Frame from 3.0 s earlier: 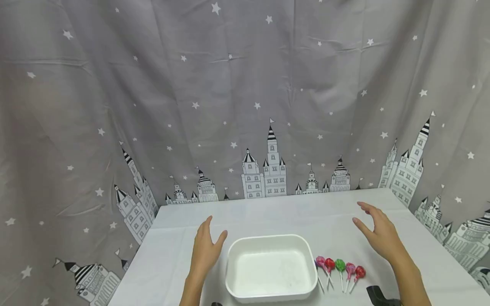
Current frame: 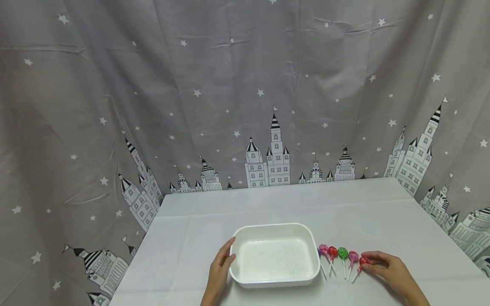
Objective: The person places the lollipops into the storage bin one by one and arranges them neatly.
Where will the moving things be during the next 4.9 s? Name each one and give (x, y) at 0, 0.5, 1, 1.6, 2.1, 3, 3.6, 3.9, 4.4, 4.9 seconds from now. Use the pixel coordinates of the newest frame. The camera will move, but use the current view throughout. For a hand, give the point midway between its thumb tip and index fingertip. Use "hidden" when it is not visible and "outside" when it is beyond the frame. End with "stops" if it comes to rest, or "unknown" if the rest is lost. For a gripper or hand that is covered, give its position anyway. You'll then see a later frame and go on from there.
red lollipop: (362, 263) (363, 261) (350, 237) (297, 217) (268, 229) (244, 251) stops
right hand: (352, 259) (352, 255) (340, 231) (288, 213) (258, 224) (234, 247) stops

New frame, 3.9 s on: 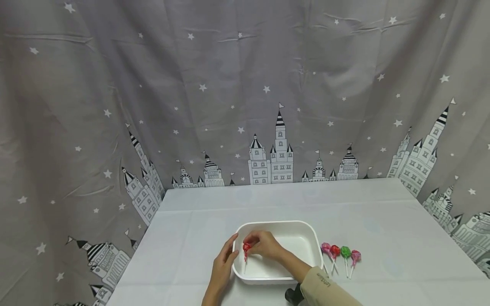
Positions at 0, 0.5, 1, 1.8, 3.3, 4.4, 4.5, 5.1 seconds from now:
pink lollipop: (355, 258) (355, 258) (355, 258) (355, 258) (355, 258) (356, 259) (356, 259) (357, 249)
right hand: (236, 247) (237, 248) (237, 247) (239, 233) (345, 244) (345, 254) (345, 254) (346, 242)

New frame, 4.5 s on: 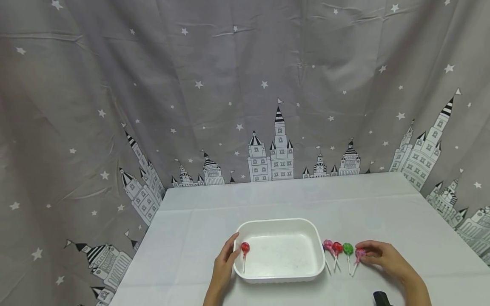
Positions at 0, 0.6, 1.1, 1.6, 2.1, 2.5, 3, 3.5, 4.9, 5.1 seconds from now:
pink lollipop: (358, 257) (359, 247) (330, 227) (287, 223) (262, 239) (258, 246) (257, 249) (256, 249) stops
right hand: (347, 251) (348, 239) (319, 222) (275, 221) (252, 237) (248, 242) (248, 246) (247, 246) (244, 243) (244, 244)

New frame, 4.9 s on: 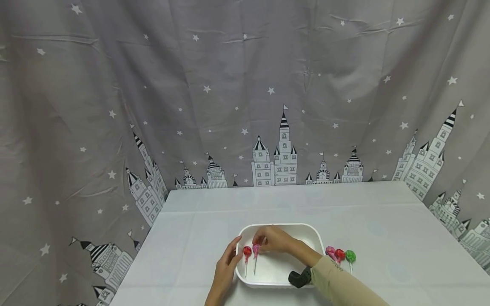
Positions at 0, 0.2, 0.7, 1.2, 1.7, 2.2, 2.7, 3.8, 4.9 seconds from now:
green lollipop: (351, 259) (351, 259) (351, 259) (351, 259) (351, 259) (351, 259) (351, 258) (352, 248) (276, 235)
right hand: (247, 247) (247, 247) (248, 245) (270, 232) (314, 229) (339, 239) (337, 249) (338, 244) (265, 234)

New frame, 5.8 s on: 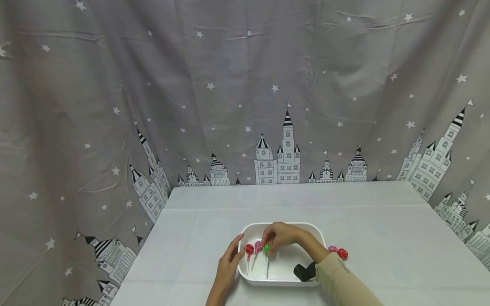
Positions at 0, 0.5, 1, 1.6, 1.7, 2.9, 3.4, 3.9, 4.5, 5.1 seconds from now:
right hand: (257, 250) (258, 250) (257, 249) (256, 249) (256, 249) (258, 246) (256, 243) (262, 238) (311, 223) (335, 241)

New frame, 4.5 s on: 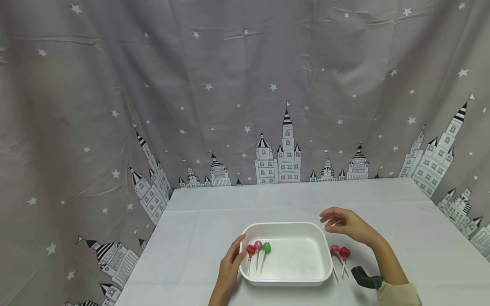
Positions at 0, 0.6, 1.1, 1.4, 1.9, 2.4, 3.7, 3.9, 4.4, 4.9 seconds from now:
red lollipop: (345, 256) (345, 256) (345, 256) (345, 256) (351, 255) (362, 246) (301, 222) (290, 225) (277, 240) (274, 246)
right hand: (312, 222) (337, 240) (336, 249) (334, 251) (340, 252) (352, 242) (291, 219) (281, 222) (268, 237) (266, 243)

